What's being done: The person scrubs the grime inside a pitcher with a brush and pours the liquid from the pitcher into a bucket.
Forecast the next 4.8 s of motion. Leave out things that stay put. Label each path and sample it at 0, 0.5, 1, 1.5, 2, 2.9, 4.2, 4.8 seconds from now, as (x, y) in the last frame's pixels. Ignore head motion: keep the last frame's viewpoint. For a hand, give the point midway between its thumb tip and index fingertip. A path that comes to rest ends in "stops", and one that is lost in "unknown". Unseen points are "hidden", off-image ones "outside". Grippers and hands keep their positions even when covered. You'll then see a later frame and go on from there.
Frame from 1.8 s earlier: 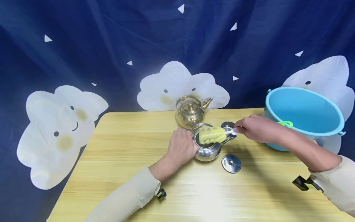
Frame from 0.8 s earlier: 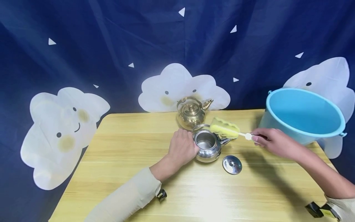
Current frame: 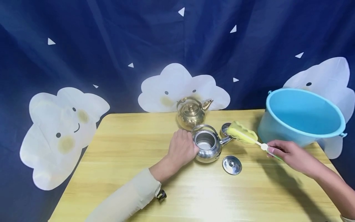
yellow sponge brush with green handle: (266, 148) (272, 152) (277, 157) (277, 161) (274, 163) stops
right hand: (268, 151) (273, 155) (279, 160) (279, 164) (275, 165) (275, 162) (270, 154) (250, 150)

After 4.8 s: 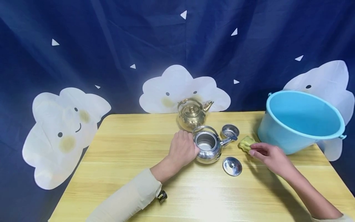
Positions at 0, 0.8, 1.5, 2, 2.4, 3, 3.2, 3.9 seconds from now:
silver metal teapot: (207, 147) (208, 148) (207, 148) (208, 148) (207, 148) (210, 141) (214, 136) (233, 114)
left hand: (190, 144) (190, 144) (190, 144) (190, 144) (191, 145) (197, 138) (202, 132) (218, 103)
right hand: (250, 151) (232, 146) (226, 144) (226, 141) (226, 141) (230, 135) (235, 129) (258, 109)

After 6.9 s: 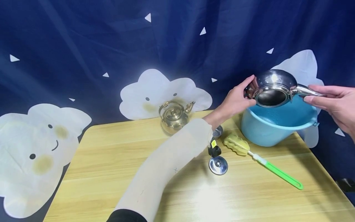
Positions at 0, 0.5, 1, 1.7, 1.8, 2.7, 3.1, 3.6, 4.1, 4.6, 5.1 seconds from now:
silver metal teapot: hidden (275, 87) (276, 86) (278, 85) (278, 85) (281, 84) (281, 84) (283, 83) (284, 82) (282, 84) (279, 86)

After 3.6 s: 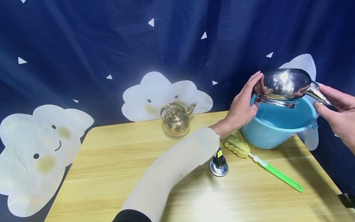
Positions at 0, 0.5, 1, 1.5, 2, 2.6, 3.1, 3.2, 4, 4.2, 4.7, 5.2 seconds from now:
silver metal teapot: (284, 86) (285, 84) (283, 86) (281, 89) (280, 88) (274, 90) (270, 95) (269, 96) (244, 108) (233, 113) (216, 122) (199, 132)
left hand: (259, 89) (260, 88) (259, 90) (257, 92) (257, 93) (254, 89) (250, 88) (249, 88) (224, 96) (215, 101) (198, 110) (183, 122)
right hand: (319, 93) (321, 92) (320, 94) (315, 96) (315, 96) (309, 96) (308, 96) (307, 96) (280, 99) (268, 105) (248, 114) (226, 127)

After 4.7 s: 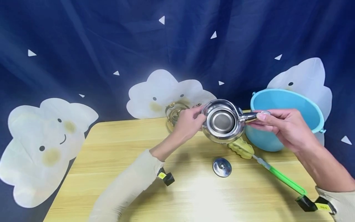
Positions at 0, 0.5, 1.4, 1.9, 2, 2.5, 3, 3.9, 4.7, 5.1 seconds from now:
silver metal teapot: (223, 121) (205, 132) (173, 148) (162, 148) (160, 148) (152, 146) (145, 142) (141, 140) stops
left hand: (204, 110) (189, 121) (162, 136) (151, 137) (149, 137) (141, 136) (134, 133) (130, 131) stops
right hand: (257, 115) (233, 127) (196, 142) (184, 140) (181, 140) (172, 139) (165, 135) (160, 133) stops

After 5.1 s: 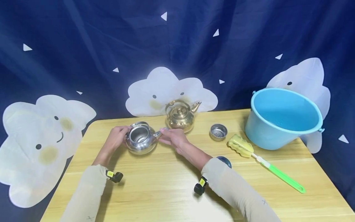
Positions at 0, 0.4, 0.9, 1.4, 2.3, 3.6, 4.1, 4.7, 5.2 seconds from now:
left hand: (128, 129) (129, 128) (130, 127) (130, 122) (140, 113) (161, 108) (165, 107) (167, 107) (168, 111)
right hand: (160, 131) (162, 132) (167, 134) (173, 132) (185, 120) (198, 110) stops

